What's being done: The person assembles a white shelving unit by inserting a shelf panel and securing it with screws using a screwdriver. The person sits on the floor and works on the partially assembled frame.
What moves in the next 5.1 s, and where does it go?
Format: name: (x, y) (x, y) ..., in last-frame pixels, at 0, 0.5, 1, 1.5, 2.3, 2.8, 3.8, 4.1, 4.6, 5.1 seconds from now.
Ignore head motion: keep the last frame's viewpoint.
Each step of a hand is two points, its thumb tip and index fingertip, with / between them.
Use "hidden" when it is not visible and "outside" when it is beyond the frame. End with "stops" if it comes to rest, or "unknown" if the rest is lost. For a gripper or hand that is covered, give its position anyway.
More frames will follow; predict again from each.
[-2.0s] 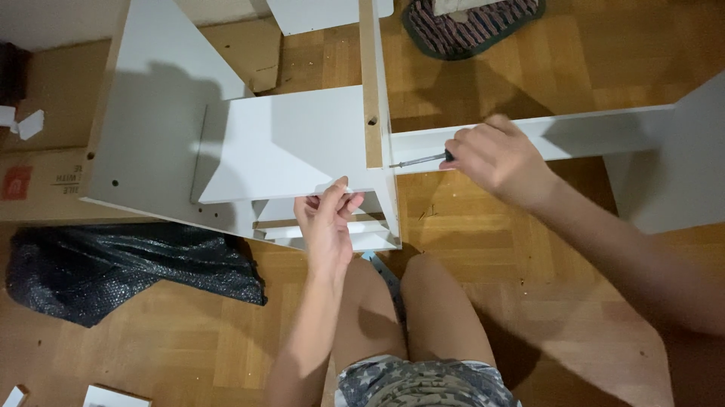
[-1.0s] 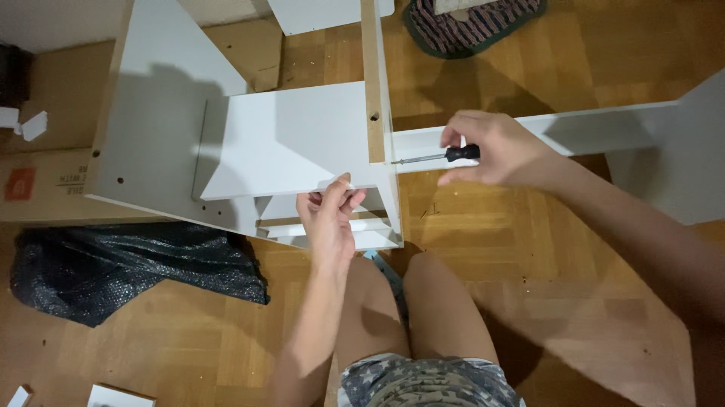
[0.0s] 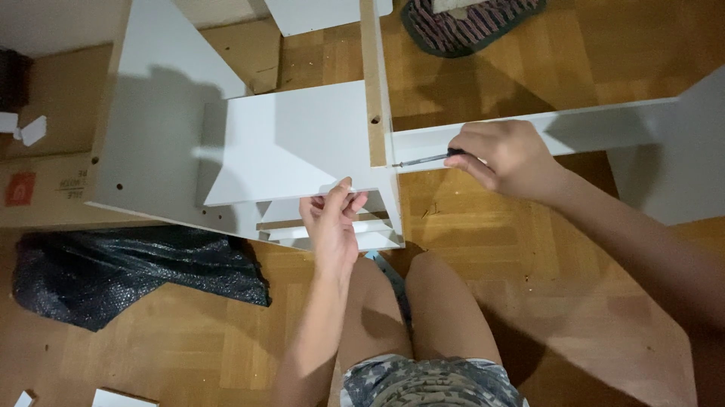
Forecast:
right hand: (447, 163)/(454, 148) (444, 169)/(451, 152) (441, 171)/(456, 152) (447, 177)/(454, 156) (446, 174)/(460, 157) (452, 164)/(457, 150) (446, 169)/(444, 163) (443, 174)/(456, 158) (446, 179)/(455, 155) (441, 184)/(448, 178)

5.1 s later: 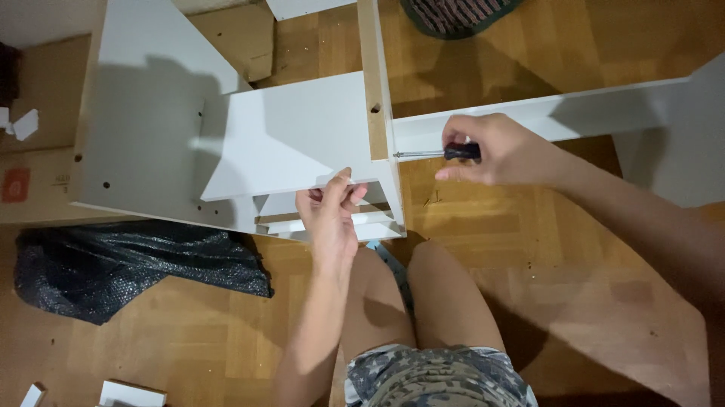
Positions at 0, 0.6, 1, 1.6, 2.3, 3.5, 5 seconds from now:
right hand: (440, 172)/(448, 166) (445, 164)/(451, 152) (440, 161)/(453, 156) (442, 158)/(450, 138) (443, 152)/(448, 129) (441, 163)/(446, 169) (445, 171)/(451, 151)

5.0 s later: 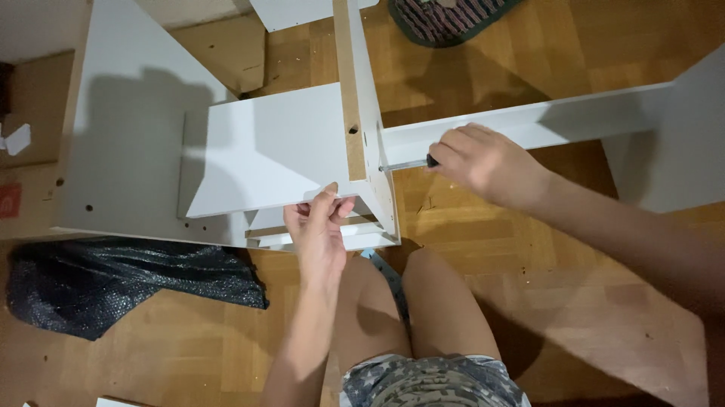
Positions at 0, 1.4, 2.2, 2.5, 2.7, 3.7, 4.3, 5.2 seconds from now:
left hand: (331, 188)/(314, 187) (333, 190)/(316, 188) (339, 189)/(326, 182) (337, 190)/(322, 184) (338, 190)/(324, 182) (355, 175)/(340, 175) (362, 174)/(345, 178) (352, 179)/(344, 190)
right hand: (432, 177)/(439, 157) (427, 176)/(440, 152) (430, 173)/(451, 156) (430, 167)/(452, 179) (431, 179)/(443, 171) (427, 173)/(456, 154) (429, 167)/(463, 163) (423, 160)/(447, 148)

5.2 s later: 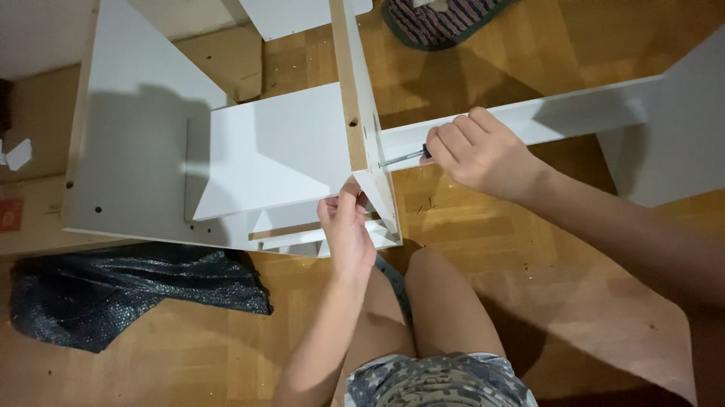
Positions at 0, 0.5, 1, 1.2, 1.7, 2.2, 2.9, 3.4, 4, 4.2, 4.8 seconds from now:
black-handled screwdriver: (423, 153) (422, 150) (497, 171) (541, 228) (543, 260) (507, 243) (468, 238) (465, 202) (410, 95) (386, 86) (400, 93)
small metal screw: hidden hidden hidden hidden hidden hidden (434, 216) (443, 212) (374, 111) (345, 107) (362, 105)
left hand: (351, 179)/(343, 191) (351, 180)/(342, 193) (361, 203)/(363, 189) (383, 232)/(386, 218) (442, 245)/(449, 239) (432, 235)/(428, 232) (431, 219)/(430, 218) (437, 222)/(434, 219) (304, 233)/(310, 226) (279, 226)/(284, 226) (342, 83)/(342, 86)
right hand: (420, 159)/(444, 146) (423, 167)/(453, 147) (488, 176)/(505, 179) (536, 225)/(532, 240) (542, 265)/(535, 276) (504, 243)/(500, 256) (461, 244)/(461, 245) (446, 213)/(443, 212) (379, 114)/(382, 110) (357, 104)/(361, 104) (371, 106)/(375, 106)

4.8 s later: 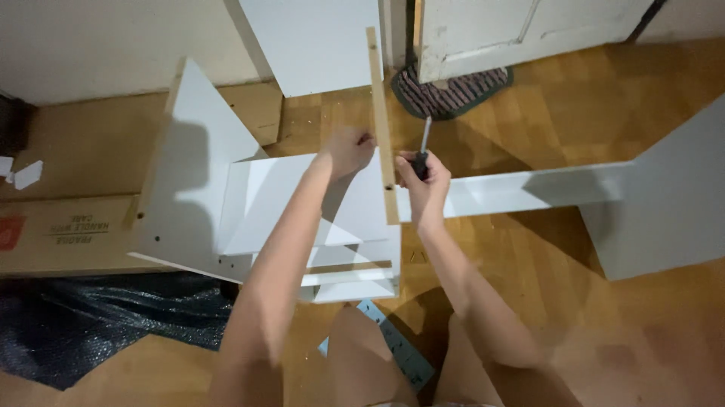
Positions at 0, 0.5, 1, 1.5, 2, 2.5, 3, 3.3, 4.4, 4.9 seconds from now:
black-handled screwdriver: (423, 151) (416, 159) (407, 156) (411, 153) (432, 178) (438, 158) (434, 152) (435, 150) (423, 163) (431, 166)
small metal screw: (395, 157) (394, 160) (392, 164) hidden hidden hidden (390, 156) (390, 156) (384, 166) (385, 172)
left hand: (375, 139)/(373, 142) (380, 147)/(373, 150) (374, 163)/(365, 166) (371, 158)/(367, 159) (348, 188)/(350, 176) (399, 216)/(373, 182) (394, 220)/(377, 194) (394, 216)/(387, 204) (409, 206)/(379, 176) (382, 181)/(384, 165)
right hand: (399, 159)/(401, 159) (403, 159)/(405, 152) (394, 175)/(394, 173) (390, 170)/(393, 172) (437, 186)/(433, 174) (445, 164)/(449, 151) (442, 160)/(446, 147) (442, 157)/(445, 145) (434, 170)/(437, 154) (442, 171)/(444, 157)

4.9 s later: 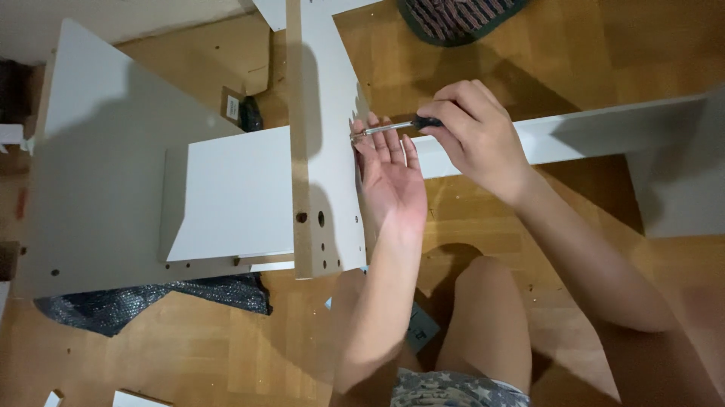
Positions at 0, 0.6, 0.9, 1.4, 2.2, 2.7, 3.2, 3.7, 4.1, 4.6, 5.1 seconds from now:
black-handled screwdriver: (411, 123) (409, 128) (409, 128) (412, 131) (412, 134) (408, 133) (411, 133) (409, 137) (413, 136) (406, 142) (399, 134)
left hand: (356, 144)/(362, 120) (354, 141)/(362, 127) (361, 144)/(362, 128) (374, 139)/(375, 127) (378, 138)/(380, 128) (385, 137)/(385, 132) (384, 135)/(385, 130) (388, 137)/(388, 131) (392, 138)/(392, 132) (386, 138)/(385, 136) (380, 138)/(380, 136)
right hand: (426, 128)/(427, 111) (431, 133)/(427, 115) (419, 144)/(420, 115) (413, 154)/(426, 114) (431, 144)/(436, 127) (443, 130)/(433, 113) (427, 152)/(433, 127) (418, 132)/(433, 148) (433, 148)/(434, 143) (456, 147)/(442, 125) (430, 158)/(435, 115)

